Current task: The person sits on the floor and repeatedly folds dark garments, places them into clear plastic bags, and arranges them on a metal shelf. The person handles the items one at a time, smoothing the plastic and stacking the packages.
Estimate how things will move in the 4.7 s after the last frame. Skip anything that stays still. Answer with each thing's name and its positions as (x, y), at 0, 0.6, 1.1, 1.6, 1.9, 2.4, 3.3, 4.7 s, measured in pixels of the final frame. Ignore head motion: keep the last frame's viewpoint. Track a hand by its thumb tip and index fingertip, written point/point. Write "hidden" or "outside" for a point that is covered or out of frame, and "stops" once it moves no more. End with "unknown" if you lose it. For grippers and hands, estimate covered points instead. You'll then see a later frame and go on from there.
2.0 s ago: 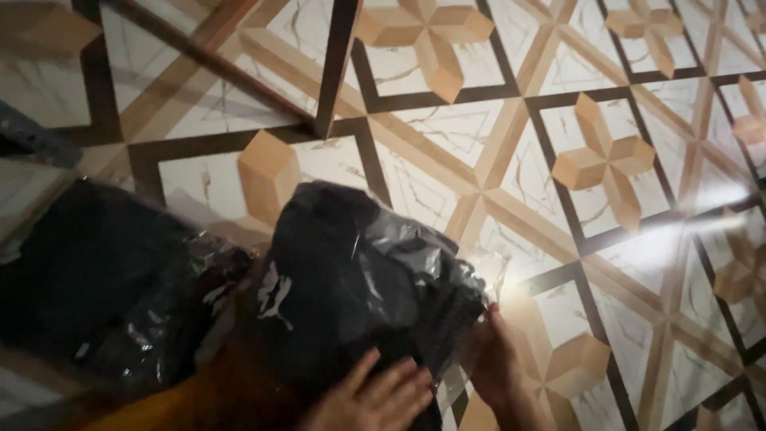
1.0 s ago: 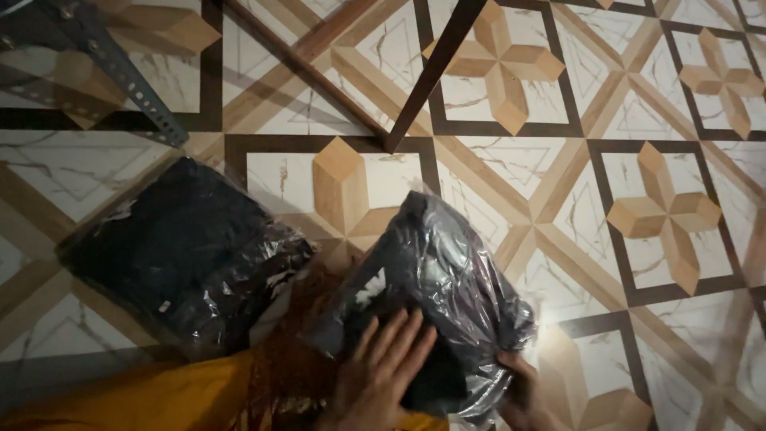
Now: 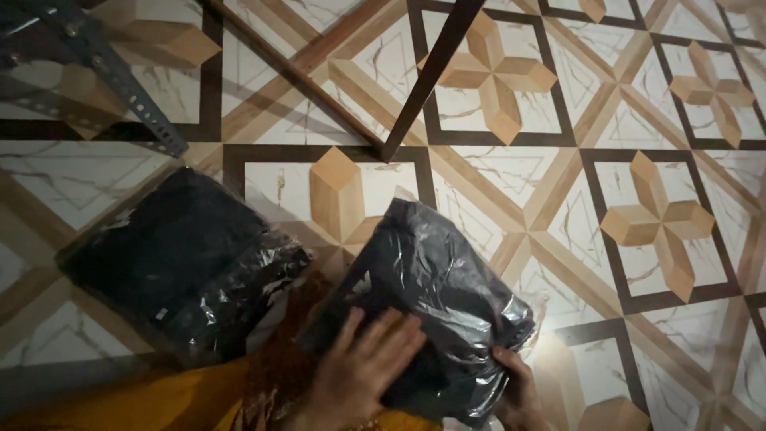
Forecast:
black garment with white logo in clear plastic bag: (425, 311) (432, 264) (313, 248) (179, 291) (66, 382) outside hidden hidden
small black wiping cloth: (389, 353) (229, 288) (161, 279) stops
left hand: (398, 381)/(414, 334) (227, 314)/(206, 252) (187, 334)/(237, 313) (197, 329)/(196, 293) outside outside unknown
right hand: (499, 353)/(481, 342) (506, 279)/(484, 257) (402, 250)/(377, 226) (341, 314)/(303, 287) (286, 302)/(252, 275) (98, 399)/(88, 316) unknown

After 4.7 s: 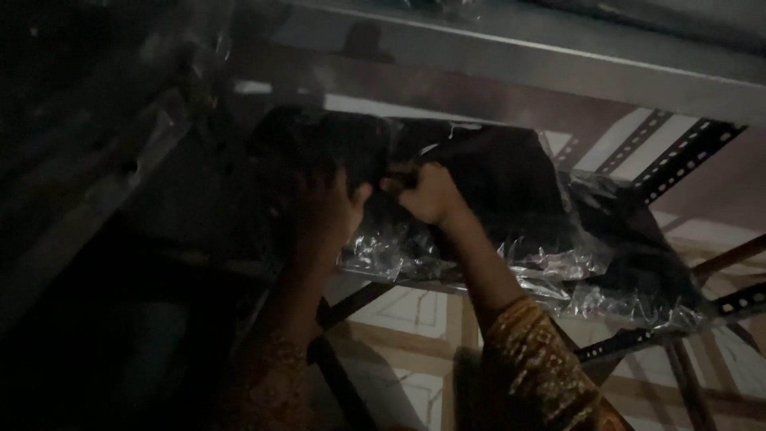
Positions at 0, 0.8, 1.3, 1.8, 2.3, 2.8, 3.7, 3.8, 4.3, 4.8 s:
black garment with white logo in clear plastic bag: (329, 174) (325, 162) (316, 152) hidden hidden hidden hidden hidden hidden hidden
black garment with white logo in clear plastic bag: (499, 383) (499, 383) (499, 383) (499, 383) (506, 379) (504, 387) (530, 404) (520, 403) stops
small black wiping cloth: (528, 417) (528, 417) (528, 417) (528, 417) (528, 417) (501, 352) (536, 345) (556, 363) (581, 350) (552, 334)
left hand: (365, 188)/(342, 161) (373, 231)/(368, 187) (346, 212)/(348, 177) (500, 376)/(479, 330) (504, 405)/(485, 371) (482, 360)/(460, 334) (530, 390)/(521, 332) (550, 404)/(554, 347) (563, 382)/(576, 338) (524, 372)/(527, 333)
right hand: (384, 185)/(392, 165) (422, 210)/(446, 177) (471, 231)/(472, 196) (552, 422)/(576, 403) (556, 410)/(576, 400) (547, 430)/(548, 421) outside/(567, 424) outside/(564, 429) outside/(559, 422) outside/(566, 422)

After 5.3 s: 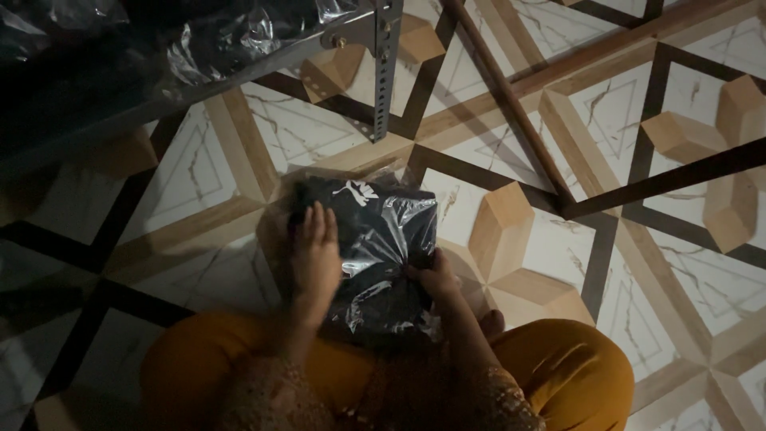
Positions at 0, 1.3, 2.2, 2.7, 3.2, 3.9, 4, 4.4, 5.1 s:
black garment with white logo in clear plastic bag: (369, 257) (371, 251) (367, 251) (386, 243) (391, 237) (393, 239) (394, 233) (397, 234) (399, 242)
small black wiping cloth: (314, 225) (377, 302) (374, 285) (353, 297) (320, 272) (333, 281) (331, 273) (341, 272) (358, 288)
left hand: (335, 245)/(331, 212) (393, 306)/(390, 289) (390, 303)/(397, 278) (369, 302)/(364, 280) (338, 278)/(331, 257) (352, 282)/(316, 263) (351, 282)/(309, 255) (357, 284)/(345, 258) (380, 289)/(370, 265)
right hand: (405, 269)/(417, 251) (412, 261)/(418, 249) (415, 268)/(414, 261) (431, 251)/(439, 243) (430, 249)/(443, 246) stops

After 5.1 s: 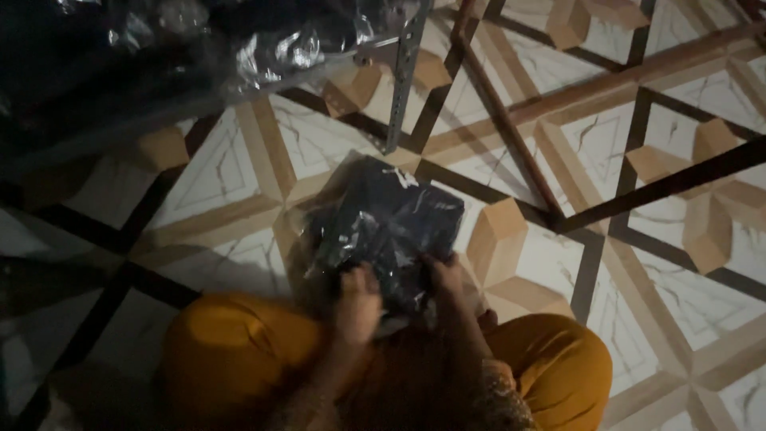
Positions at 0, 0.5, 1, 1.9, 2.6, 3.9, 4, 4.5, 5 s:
black garment with white logo in clear plastic bag: (393, 239) (410, 260) (513, 393) (500, 420) (496, 416) outside (524, 427) (499, 419) (502, 404)
small black wiping cloth: (353, 281) (327, 286) (483, 310) (616, 341) outside (506, 363) (500, 330) outside (554, 405)
left hand: (373, 284)/(364, 261) (322, 267)/(328, 256) (470, 347)/(479, 306) (596, 361)/(620, 327) outside (516, 407)/(542, 377) (493, 372)/(506, 323) outside outside/(579, 419)
right hand: (423, 253)/(436, 246) (447, 258)/(440, 253) outside/(595, 424) outside/(595, 429) outside outside outside/(607, 430) outside outside/(593, 416)

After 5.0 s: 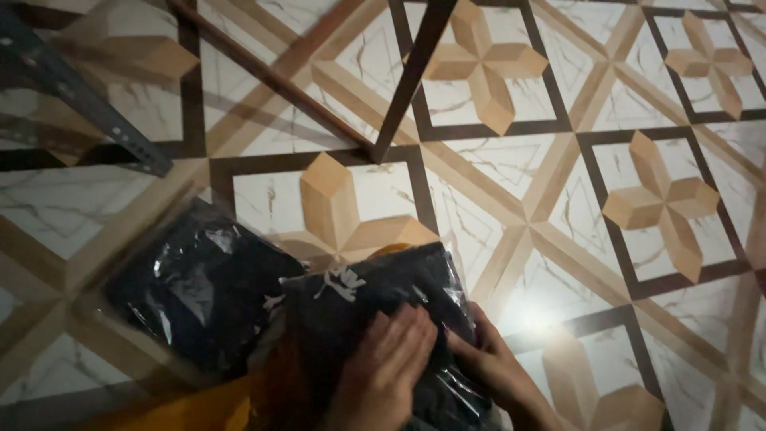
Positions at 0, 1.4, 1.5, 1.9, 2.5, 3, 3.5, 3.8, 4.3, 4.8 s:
black garment with white logo in clear plastic bag: (383, 341) (403, 346) (403, 342) (402, 341) (402, 338) (406, 345) (424, 347) (414, 351) (397, 346) (411, 335)
small black wiping cloth: (405, 329) (441, 351) (435, 368) (423, 330) (434, 363) (417, 336) (371, 332) (419, 308) (450, 332) (420, 333)
left hand: (411, 365)/(426, 329) (463, 395)/(471, 356) (463, 411)/(472, 382) (434, 369)/(450, 330) (454, 400)/(463, 364) (429, 369)/(451, 332) (394, 375)/(391, 319) (438, 354)/(443, 305) (462, 368)/(471, 340) (432, 373)/(447, 334)
right hand: (455, 330)/(454, 304) (475, 326)/(464, 314) (475, 322)/(463, 310) (472, 314)/(459, 302) (474, 306)/(461, 298) (479, 315)/(463, 306) (491, 320)/(475, 318) (495, 322)/(472, 316) (502, 308)/(456, 313) (460, 310)/(464, 290)

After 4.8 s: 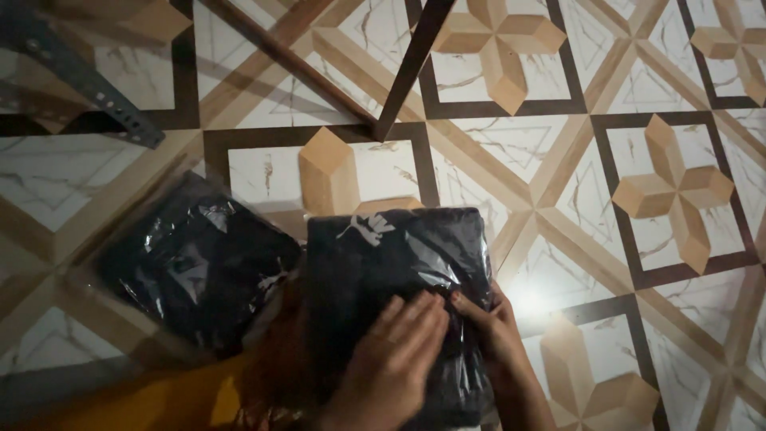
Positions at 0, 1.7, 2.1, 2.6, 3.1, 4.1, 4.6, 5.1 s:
black garment with white logo in clear plastic bag: (401, 317) (400, 339) (383, 338) (388, 337) (396, 329) (405, 324) (409, 322) (400, 324)
small black wiping cloth: (413, 317) (298, 296) (422, 325) (412, 316) (397, 278) (380, 238) (380, 242) (421, 268)
left hand: (423, 357)/(440, 319) (308, 314)/(295, 277) (435, 357)/(459, 323) (431, 346)/(452, 316) (413, 317)/(426, 275) (395, 291)/(401, 240) (398, 295)/(397, 245) (437, 323)/(441, 267)
right hand: (453, 295)/(457, 275) (461, 318)/(451, 304) (506, 290)/(457, 284) (498, 285)/(457, 271) (474, 258)/(446, 262) (480, 245)/(456, 247) (485, 246)/(460, 245) (471, 241)/(449, 249)

